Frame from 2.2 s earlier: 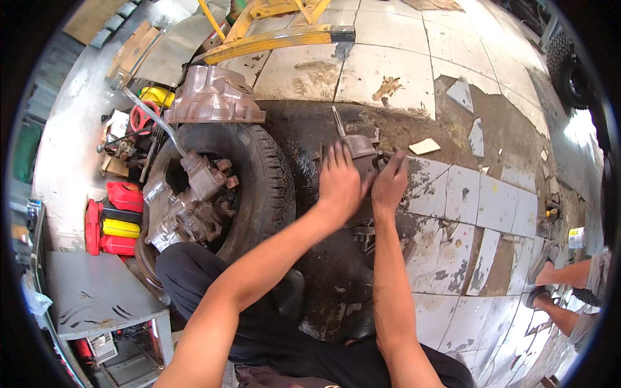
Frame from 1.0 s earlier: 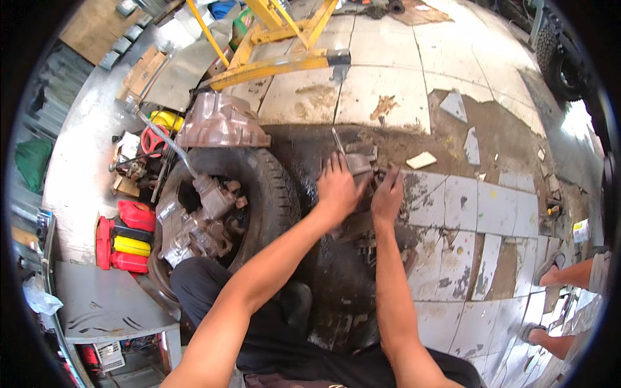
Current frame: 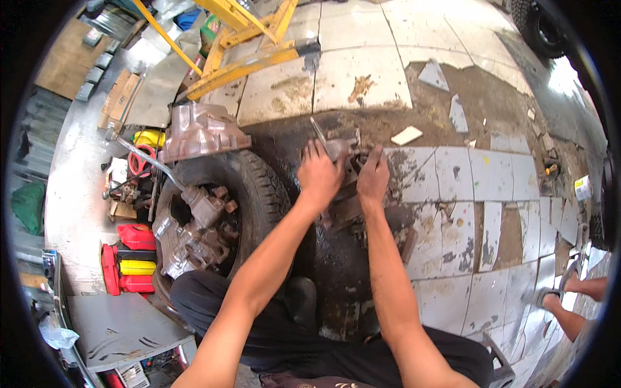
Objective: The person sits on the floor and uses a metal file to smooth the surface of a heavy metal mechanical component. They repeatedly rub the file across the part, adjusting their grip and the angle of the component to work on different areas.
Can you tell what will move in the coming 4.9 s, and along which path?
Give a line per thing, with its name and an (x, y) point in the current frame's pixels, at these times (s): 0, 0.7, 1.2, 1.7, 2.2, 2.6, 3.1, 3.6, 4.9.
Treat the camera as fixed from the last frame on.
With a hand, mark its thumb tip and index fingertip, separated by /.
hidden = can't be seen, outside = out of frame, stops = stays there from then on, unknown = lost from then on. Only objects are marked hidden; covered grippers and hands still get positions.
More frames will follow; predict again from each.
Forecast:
left hand: (345, 165)/(316, 146) (345, 171)/(311, 153) (348, 164)/(317, 148) (348, 161)/(313, 148) (344, 156)/(309, 150) (347, 167)/(312, 156) (341, 195)/(313, 163) (346, 196)/(312, 162) (340, 170)/(335, 151)
right hand: (377, 147)/(368, 152) (374, 146)/(366, 154) (379, 144)/(371, 150) (382, 144)/(373, 148) (378, 148)/(373, 151) (376, 143)/(373, 147) (373, 145)/(371, 151) (372, 144)/(372, 149) (373, 129)/(379, 136)

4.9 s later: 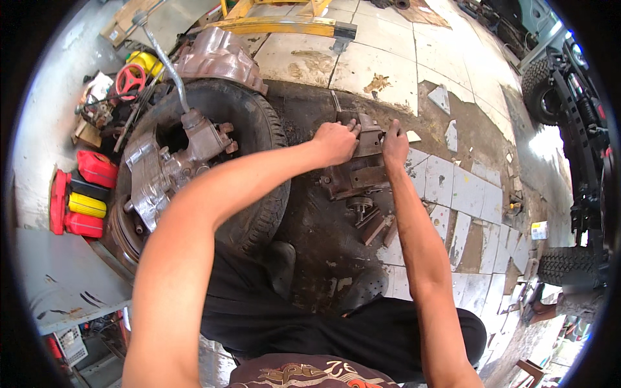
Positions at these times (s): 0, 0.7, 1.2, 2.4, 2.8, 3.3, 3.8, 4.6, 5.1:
left hand: (358, 143)/(355, 126) (356, 103)/(356, 106) (320, 107)/(307, 118) (328, 122)/(317, 121) (324, 125)/(312, 121) (325, 123)/(315, 120) (324, 123)/(317, 119) (330, 118)/(317, 119) (326, 118)/(313, 119)
right hand: (397, 119)/(394, 127) (352, 147)/(359, 126) (341, 146)/(359, 124) (345, 136)/(365, 114) (328, 145)/(348, 118) (333, 143)/(355, 121) (339, 143)/(356, 118) (340, 141)/(353, 117) (328, 149)/(341, 120)

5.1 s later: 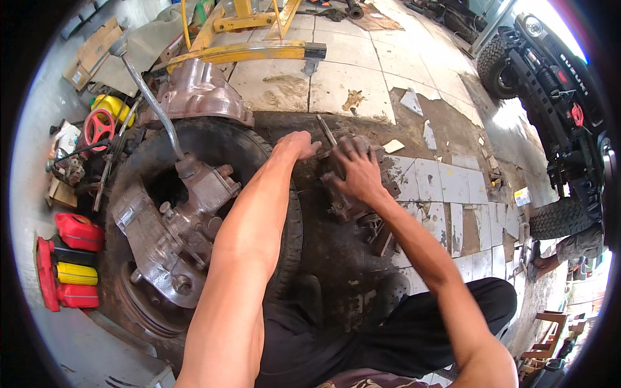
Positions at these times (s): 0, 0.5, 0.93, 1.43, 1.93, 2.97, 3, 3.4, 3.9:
right hand: (332, 175)/(339, 144) (338, 163)/(339, 139) (349, 143)/(350, 134) (344, 152)/(341, 140) (342, 154)/(339, 144) (347, 147)/(345, 141) (344, 151)/(340, 144) (346, 148)/(343, 143) (353, 144)/(350, 135)

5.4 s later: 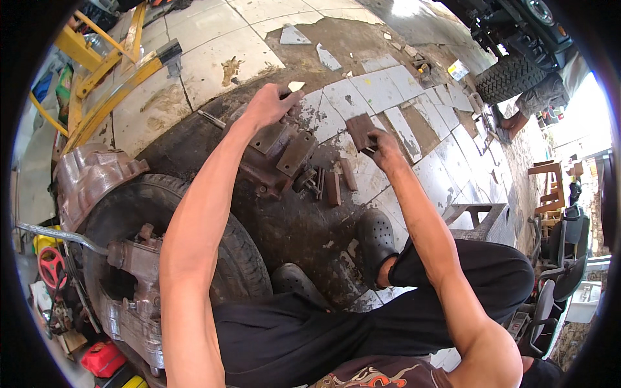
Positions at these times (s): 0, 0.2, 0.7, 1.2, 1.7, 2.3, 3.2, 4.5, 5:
flat rusty metal plate: (361, 132) (347, 146) (346, 154) (338, 152) (335, 156) (332, 122) (305, 105) hidden hidden
left hand: (305, 96)/(293, 109) (297, 100)/(283, 113) (294, 94)/(281, 109) (286, 97)/(275, 110) (284, 105)/(275, 110) (311, 105)/(300, 107) (293, 85)/(296, 86) (217, 137)/(210, 134) (210, 129)/(203, 135)
right hand: (368, 131)/(365, 129) (356, 149)/(353, 152) (349, 182)/(355, 183) (347, 162)/(344, 156) (325, 182)/(330, 178) (330, 132)/(336, 133) (298, 113)/(293, 90) (247, 138)/(247, 112) (241, 139)/(240, 114)

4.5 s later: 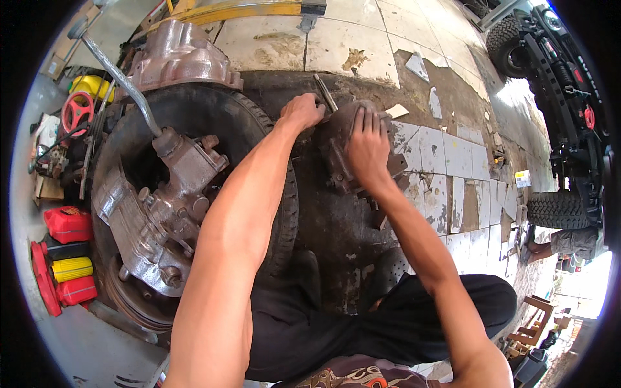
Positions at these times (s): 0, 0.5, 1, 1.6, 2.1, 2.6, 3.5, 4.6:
left hand: (322, 107)/(315, 101) (322, 97)/(310, 97) (305, 109)/(294, 96) (320, 108)/(309, 94) (317, 108)/(305, 93) (323, 108)/(312, 93) (322, 110)/(313, 93) (314, 113)/(304, 94)
right hand: (352, 127)/(366, 107) (348, 125)/(360, 104) (350, 125)/(359, 104) (354, 120)/(363, 103) (357, 117)/(367, 100) (353, 120)/(364, 104) (350, 128)/(360, 109) (338, 123)/(339, 105)

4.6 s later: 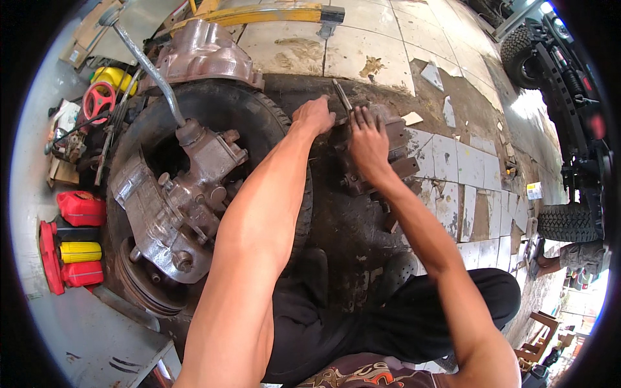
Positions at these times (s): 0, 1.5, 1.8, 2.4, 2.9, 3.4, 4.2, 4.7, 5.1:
right hand: (355, 126)/(356, 109) (345, 140)/(387, 112) (350, 144)/(391, 115) (345, 142)/(387, 111) (344, 146)/(376, 109) (347, 143)/(364, 107) (357, 143)/(357, 123) (373, 132)/(384, 113) (387, 128)/(395, 120)

